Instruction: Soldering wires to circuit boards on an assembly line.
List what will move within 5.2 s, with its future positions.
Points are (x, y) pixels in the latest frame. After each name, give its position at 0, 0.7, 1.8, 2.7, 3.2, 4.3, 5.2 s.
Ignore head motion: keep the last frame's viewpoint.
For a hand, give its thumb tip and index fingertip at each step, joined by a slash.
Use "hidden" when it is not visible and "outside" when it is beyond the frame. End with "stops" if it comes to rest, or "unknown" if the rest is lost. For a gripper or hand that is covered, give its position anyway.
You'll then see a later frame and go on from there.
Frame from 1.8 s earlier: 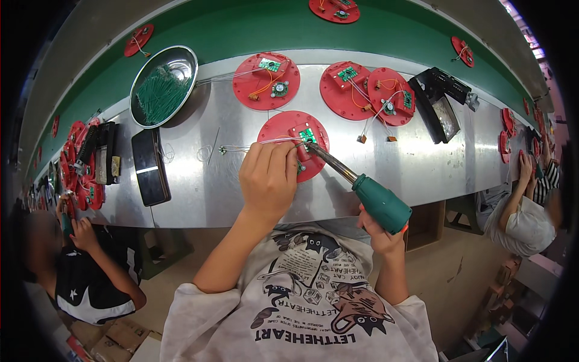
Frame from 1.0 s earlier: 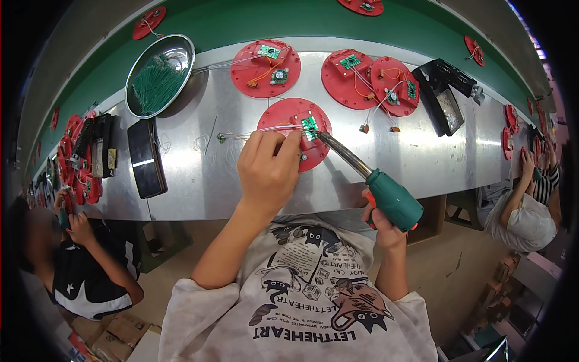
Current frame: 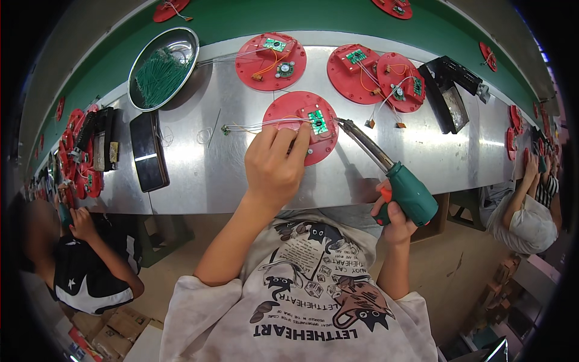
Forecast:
green soldering gun: (409, 192) (447, 179) (449, 172) (439, 178) (399, 190) (411, 191) (399, 197)
red disc with circuit board: (301, 128) (334, 87) (471, 30) stops
red disc with circuit board: (172, 7) (172, 7) (172, 7) (172, 7) (308, 133) (309, 132) (314, 130)
left hand: (302, 146)/(306, 124) (333, 106)/(333, 74) (239, 77)/(240, 61) (216, 81)/(219, 73) (304, 137)/(303, 131) (305, 136)/(306, 127) (309, 141)/(311, 132)
right hand: (391, 204)/(389, 175) (439, 180)/(427, 167) (442, 173)/(434, 163) (426, 184)/(422, 163) (379, 204)/(381, 192) (393, 205)/(388, 175) (378, 208)/(382, 191)

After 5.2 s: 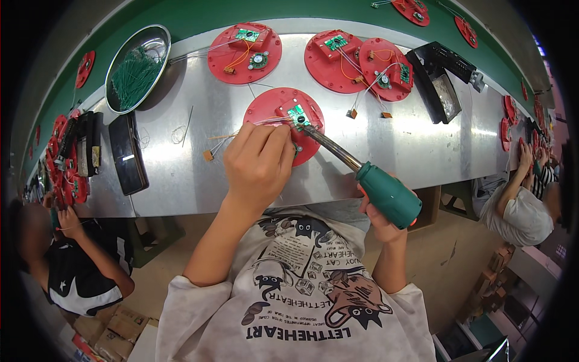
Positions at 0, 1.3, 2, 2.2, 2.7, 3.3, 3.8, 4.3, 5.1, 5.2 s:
green soldering gun: (386, 193) (423, 172) (436, 176) (435, 173) (436, 172) (367, 125) (361, 131) stops
red disc with circuit board: (284, 127) (289, 133) outside stops
red disc with circuit board: (244, 53) (244, 53) (254, 69) (258, 86) stops
left hand: (286, 136)/(287, 127) (279, 130)/(267, 115) (268, 71)/(245, 50) (225, 63)/(220, 42) (168, 46)/(171, 44) (255, 85)/(253, 82) (248, 91)/(247, 89) (249, 88)/(248, 85) (250, 89)/(250, 83) (252, 92)/(253, 86)
right hand: (364, 205)/(368, 186) (414, 182)/(401, 157) (430, 175)/(411, 159) (430, 174)/(413, 160) (430, 174)/(416, 160) (349, 146)/(344, 123) (344, 151)/(338, 129) (344, 149)/(339, 126) stops

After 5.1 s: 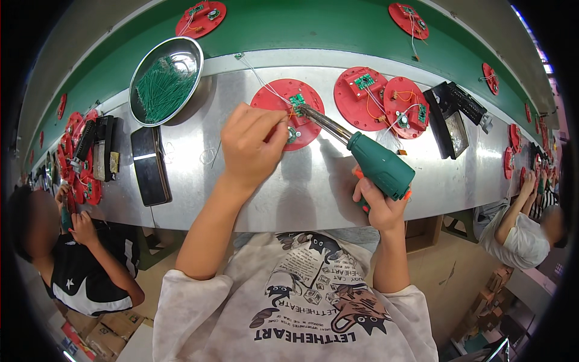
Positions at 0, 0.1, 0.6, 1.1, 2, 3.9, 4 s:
green soldering gun: (380, 164) (380, 164) (381, 160) (396, 164) (383, 165) (453, 204) (453, 204)
red disc with circuit board: (287, 115) (287, 114) (286, 115) (287, 117) (290, 116) outside outside
red disc with circuit board: (201, 19) (201, 19) (201, 19) (201, 19) (201, 19) (334, 11) (337, 16)
left hand: (282, 119)/(282, 114) (283, 121)/(284, 117) (285, 122)/(285, 116) (282, 122)/(285, 116) (289, 119)/(290, 114) (337, 13)/outside (335, 15)/(317, 1)
right hand: (363, 182)/(360, 160) (363, 181)/(359, 159) (364, 178)/(361, 156) (376, 179)/(375, 152) (365, 182)/(364, 159) (446, 200)/(436, 186) (448, 202)/(437, 187)

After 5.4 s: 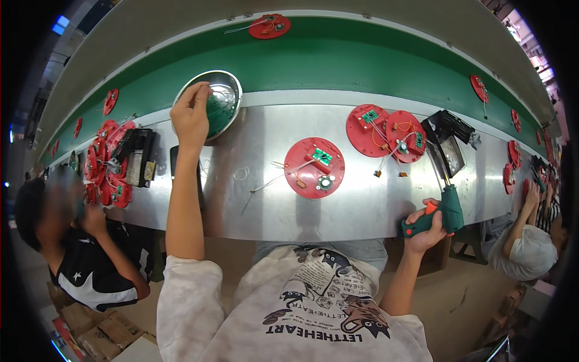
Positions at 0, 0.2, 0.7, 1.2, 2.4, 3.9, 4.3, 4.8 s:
green soldering gun: (447, 210) (441, 212) (395, 208) (394, 206) (395, 208) (442, 214) (450, 214) (450, 213)
red disc with circuit board: (314, 167) (314, 167) (315, 166) (315, 165) (314, 166) (346, 161) (308, 45) (308, 45)
red disc with circuit board: (369, 130) (369, 130) (369, 130) (369, 130) (369, 130) (369, 130) (369, 129) (323, 176)
left hand: (205, 88)/(208, 84) (225, 101)/(227, 93) (315, 172)/(314, 166) (315, 170)/(312, 165) (315, 173)/(315, 166) (324, 174)/(315, 150) (360, 110)/(346, 91) (296, 154)/(302, 137)
right hand: (441, 212)/(434, 200) (430, 217)/(426, 200) (376, 221)/(379, 212) (377, 223)/(377, 201) (377, 221)/(379, 210) (430, 220)/(425, 205) (443, 216)/(433, 204) (442, 215)/(436, 203)

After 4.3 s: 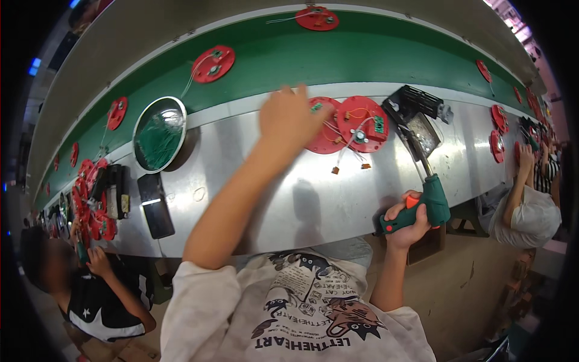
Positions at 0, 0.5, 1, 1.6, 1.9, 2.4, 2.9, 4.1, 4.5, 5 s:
green soldering gun: (432, 201) (432, 200) (432, 201) (424, 200) (387, 221) (370, 216) (381, 210) (373, 217) (373, 215) (386, 212)
red disc with circuit board: (324, 125) (279, 184) (279, 183) (279, 183) (279, 183) (277, 184) (273, 185) (264, 189) (260, 191) (255, 197)
left hand: (312, 106)/(294, 89) (248, 167)/(251, 148) (173, 128)/(172, 123) (168, 129)/(173, 123) (262, 193)/(262, 192) (273, 198)/(271, 200) (273, 198)/(271, 200) (278, 189)/(275, 186) stops
right hand: (424, 205)/(411, 193) (423, 203)/(415, 191) (425, 203)/(416, 193) (416, 207)/(408, 193) (370, 235)/(369, 211) (354, 232)/(352, 213) (365, 226)/(360, 202) (355, 232)/(355, 210) (357, 230)/(354, 211) (368, 227)/(368, 204)

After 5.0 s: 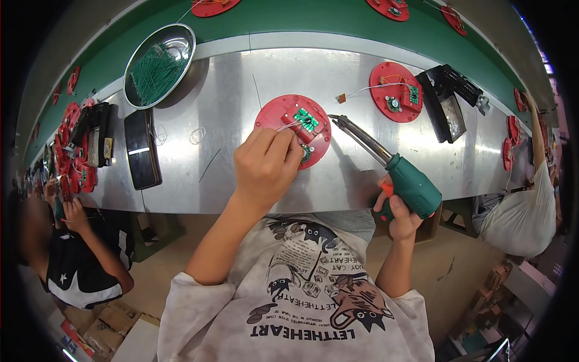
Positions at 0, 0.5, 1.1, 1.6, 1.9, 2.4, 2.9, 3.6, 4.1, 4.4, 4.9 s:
green soldering gun: (412, 185) (433, 179) (447, 186) (450, 187) (446, 186) (446, 187) (428, 193) (399, 190) (400, 187) (414, 184) (413, 186)
red disc with circuit board: (292, 132) (323, 126) outside stops
red disc with circuit board: (215, 5) (215, 5) outside (313, 125) (303, 138) stops
left hand: (292, 137)/(291, 136) (284, 116)/(265, 99) outside (310, 121)/(317, 86) (245, 29)/(245, 24) (251, 28)/(247, 31) (298, 113)/(299, 107) (305, 137)/(305, 131) (303, 135)/(305, 128) (304, 135)/(307, 128) (304, 141)/(303, 126)
right hand: (390, 197)/(393, 172) (417, 188)/(415, 164) (440, 190)/(432, 175) (442, 188)/(434, 173) (439, 188)/(431, 173) (437, 188)/(431, 173) (412, 203)/(408, 175) (376, 203)/(379, 191) (377, 201)/(379, 188) (394, 200)/(390, 173) (391, 201)/(392, 172)

